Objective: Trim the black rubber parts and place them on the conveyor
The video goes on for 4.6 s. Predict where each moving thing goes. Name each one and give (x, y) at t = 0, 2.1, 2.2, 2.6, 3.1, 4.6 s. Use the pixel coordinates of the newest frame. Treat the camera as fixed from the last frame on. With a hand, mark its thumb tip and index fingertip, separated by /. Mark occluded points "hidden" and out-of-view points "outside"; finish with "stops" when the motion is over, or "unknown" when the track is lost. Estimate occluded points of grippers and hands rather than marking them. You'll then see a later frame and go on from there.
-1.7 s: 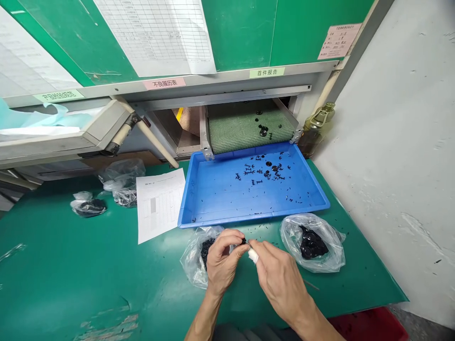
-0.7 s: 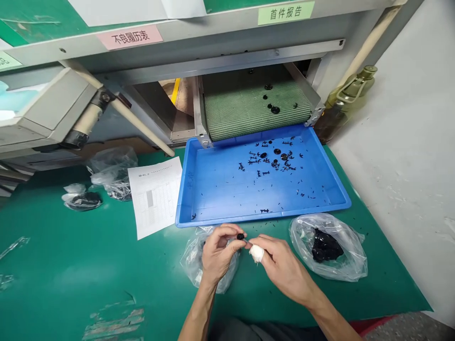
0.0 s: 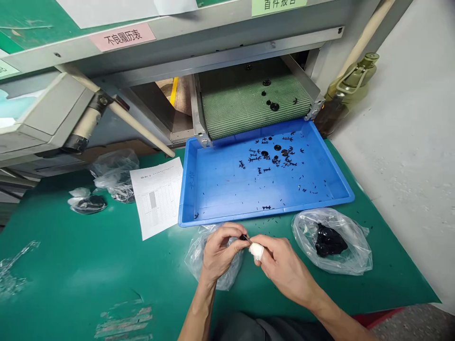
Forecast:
thin metal trimming tool: (251, 242) hidden hidden (268, 213) (285, 241) (281, 239)
small black rubber part: hidden (275, 150) (273, 157) (256, 220) (260, 250) (260, 242)
right hand: (260, 250)/(259, 264) (273, 157)/(273, 157) (273, 162)/(270, 161) (267, 223)/(255, 224) (269, 252)/(262, 246) (269, 244)/(257, 239)

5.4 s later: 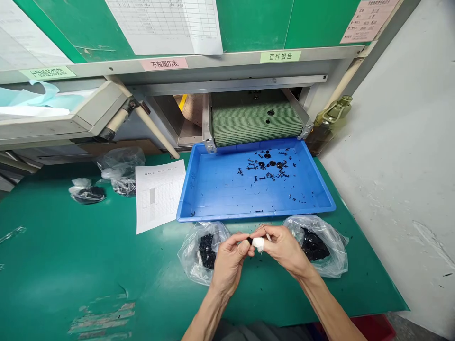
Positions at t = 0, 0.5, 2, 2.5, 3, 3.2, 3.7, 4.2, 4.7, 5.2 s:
thin metal trimming tool: (267, 234) (267, 234) hidden hidden hidden (257, 206) (282, 233) (283, 232) (279, 233) (276, 232)
small black rubber part: (267, 121) (267, 121) (267, 121) (267, 121) (235, 175) (241, 208) (251, 240) (254, 236) (250, 229) (250, 235)
left hand: (251, 241)/(249, 235) (249, 241)/(248, 236) (239, 215)/(236, 212) unknown
right hand: (255, 240)/(249, 240) (255, 241)/(247, 239) (273, 203)/(267, 204) (281, 137)/(275, 133) (246, 177)/(238, 176) (248, 214)/(238, 213) (260, 238)/(255, 235) (261, 237)/(256, 233) (261, 234)/(254, 233) (262, 238)/(253, 237)

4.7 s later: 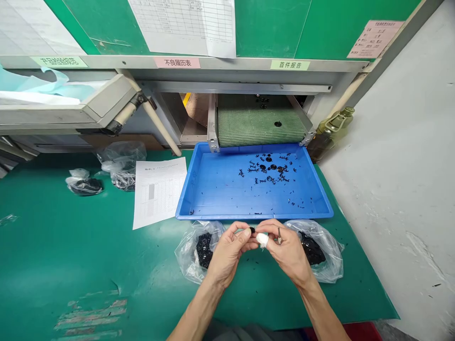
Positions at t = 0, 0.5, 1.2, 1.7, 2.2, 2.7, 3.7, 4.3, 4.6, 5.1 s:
thin metal trimming tool: (279, 236) (276, 235) (268, 232) (254, 229) (252, 228) (252, 222) (265, 167) (281, 198) (283, 204) (287, 208)
small black rubber part: (252, 230) (252, 235) (247, 231) (244, 224) (248, 223) (247, 220) (241, 187) hidden hidden hidden
small black rubber part: hidden hidden hidden hidden hidden hidden (259, 172) (263, 198) (268, 207) (269, 209)
left hand: (252, 230)/(250, 229) (252, 236)/(255, 238) (247, 231)/(249, 231) (242, 225)/(243, 221) (245, 224)/(246, 220) (248, 222)/(246, 218) (246, 189)/(247, 187) (261, 195)/(263, 199) (267, 203)/(266, 210) (268, 208)/(269, 210)
right hand: (261, 236)/(255, 234) (262, 240)/(253, 239) (258, 236)/(247, 230) (264, 239)/(253, 236) (260, 233)/(255, 239) (259, 229)/(251, 230) (260, 168)/(258, 173) (266, 201)/(263, 198) (271, 208)/(262, 206) (272, 211)/(266, 209)

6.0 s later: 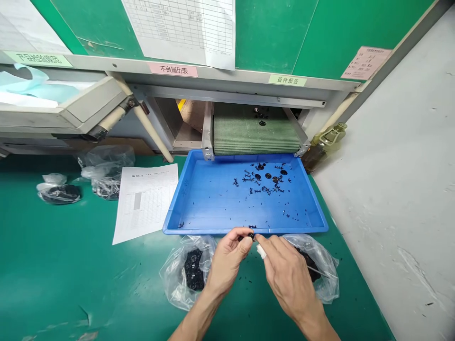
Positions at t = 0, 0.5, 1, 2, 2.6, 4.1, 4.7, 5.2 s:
thin metal trimming tool: (291, 259) (255, 242) (259, 227) (253, 231) (284, 245) hidden hidden hidden
small black rubber part: hidden hidden hidden hidden hidden hidden (265, 160) (246, 184)
right hand: (268, 251)/(256, 237) (266, 251)/(252, 238) (264, 236)/(253, 239) (261, 241)/(252, 247) (263, 239)/(253, 231) (260, 167)/(262, 165) (265, 164)/(266, 162) (251, 186)/(246, 185)

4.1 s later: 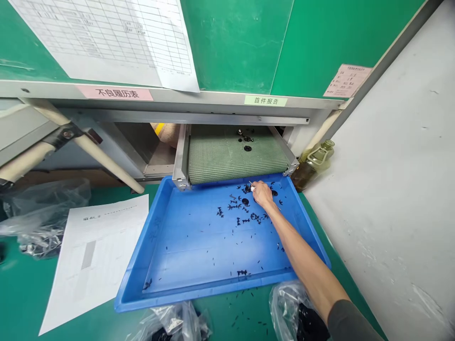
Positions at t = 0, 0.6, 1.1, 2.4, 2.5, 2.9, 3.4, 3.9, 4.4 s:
thin metal trimming tool: hidden hidden hidden outside outside outside outside (240, 326) (255, 299)
small black rubber part: hidden (253, 182) (230, 226) outside outside outside outside (225, 323) (232, 286)
right hand: (248, 191)/(250, 188) (253, 188)/(254, 184) (236, 227)/(230, 227) outside outside outside outside outside/(240, 336) (271, 313)/(251, 298)

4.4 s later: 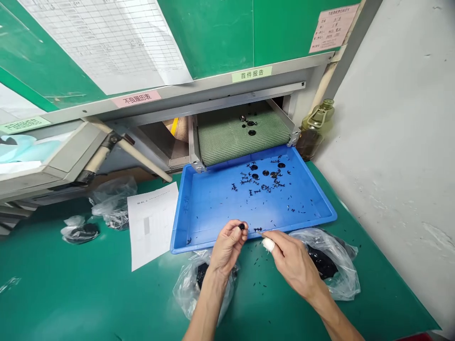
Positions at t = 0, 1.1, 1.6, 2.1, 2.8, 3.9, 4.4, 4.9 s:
thin metal trimming tool: (262, 236) hidden hidden hidden hidden (240, 299) (268, 311) (244, 260)
small black rubber part: hidden hidden hidden (248, 120) (236, 191) (230, 299) (231, 291) (234, 262)

